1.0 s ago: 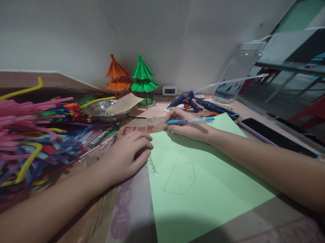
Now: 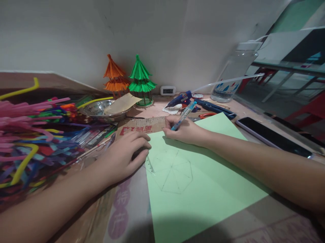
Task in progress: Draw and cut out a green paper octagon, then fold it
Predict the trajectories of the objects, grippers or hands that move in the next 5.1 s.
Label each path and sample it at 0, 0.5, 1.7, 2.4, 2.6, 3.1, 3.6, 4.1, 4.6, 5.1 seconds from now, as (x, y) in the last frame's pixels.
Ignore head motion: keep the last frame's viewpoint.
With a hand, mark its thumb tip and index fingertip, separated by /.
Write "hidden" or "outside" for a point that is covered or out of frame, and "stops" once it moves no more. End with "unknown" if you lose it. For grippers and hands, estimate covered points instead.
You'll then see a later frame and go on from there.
blue mechanical pencil: (183, 117) (234, 87) (224, 149) (223, 148) (222, 149) (221, 145) (217, 158) (214, 157) stops
right hand: (166, 132)/(172, 131) (172, 107)/(180, 113) (183, 168)/(200, 168) (184, 168)/(199, 169) (184, 168)/(199, 169) (182, 165)/(198, 166) (174, 186)/(189, 182) (177, 178)/(193, 179) stops

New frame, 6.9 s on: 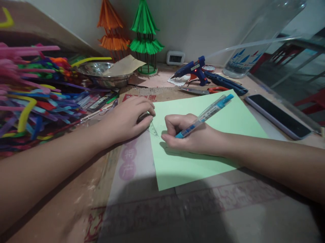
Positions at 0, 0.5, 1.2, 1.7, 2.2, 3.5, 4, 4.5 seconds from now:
blue mechanical pencil: (204, 117) (205, 117) hidden (205, 107) (194, 112) (209, 90) hidden hidden
left hand: (152, 118)/(153, 117) (152, 118)/(153, 117) (153, 122)/(156, 114) (154, 122)/(158, 117) (154, 122)/(157, 118) (121, 109)/(125, 106) (132, 114)/(131, 101) (134, 119)/(140, 100)
right hand: (163, 138)/(178, 138) (162, 138)/(178, 137) (213, 73)/(198, 111) (158, 114)/(161, 129) (157, 130)/(168, 129) (166, 114)/(175, 112) (216, 76)/(202, 99) unknown

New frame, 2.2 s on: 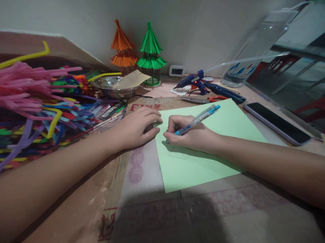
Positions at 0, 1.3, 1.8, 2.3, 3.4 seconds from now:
blue mechanical pencil: (196, 122) (206, 105) hidden hidden (158, 159)
left hand: (159, 129)/(162, 126) (130, 118)/(133, 114) (139, 122)/(138, 110) (140, 126)/(146, 109) (137, 123)/(142, 118)
right hand: (163, 136)/(173, 136) (171, 122)/(179, 120) (211, 94)/(202, 110) unknown

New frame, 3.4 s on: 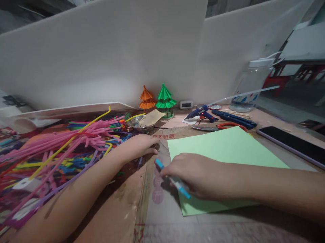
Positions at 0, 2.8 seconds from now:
blue mechanical pencil: (173, 179) (138, 177)
large green paper sheet: (221, 162) (231, 145)
left hand: (156, 151)/(160, 147) (184, 175)/(186, 121)
right hand: (177, 182)/(162, 179) (245, 108)/(240, 104)

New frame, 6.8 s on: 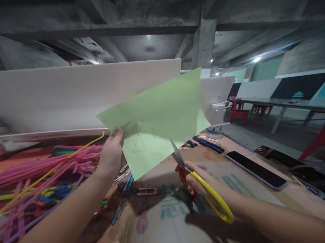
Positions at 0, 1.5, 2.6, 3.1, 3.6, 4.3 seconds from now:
large green paper sheet: (158, 122) (171, 134) (177, 143) (174, 158) (175, 163) (167, 168)
red and yellow scissors: (196, 179) (195, 175) (196, 175) (197, 173) (198, 172) (195, 167)
left hand: (122, 127)/(129, 125) (152, 146)/(150, 143) (159, 155)/(153, 157) (161, 162)/(158, 163) (165, 168)/(165, 167) (160, 168)/(159, 168)
right hand: (185, 177)/(178, 174) (186, 169)/(186, 176) (189, 167)/(185, 173) unknown

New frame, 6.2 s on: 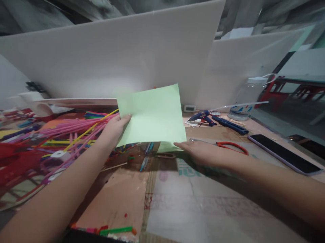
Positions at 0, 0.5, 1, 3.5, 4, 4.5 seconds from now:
printed cardboard mat: (213, 186) (213, 186) (213, 186) (220, 186) (215, 187) (215, 186)
right hand: (189, 153)/(174, 145) (170, 163)/(165, 152) (136, 150)/(137, 142) (150, 143)/(166, 148) (149, 152)/(163, 156) (150, 151)/(165, 155)

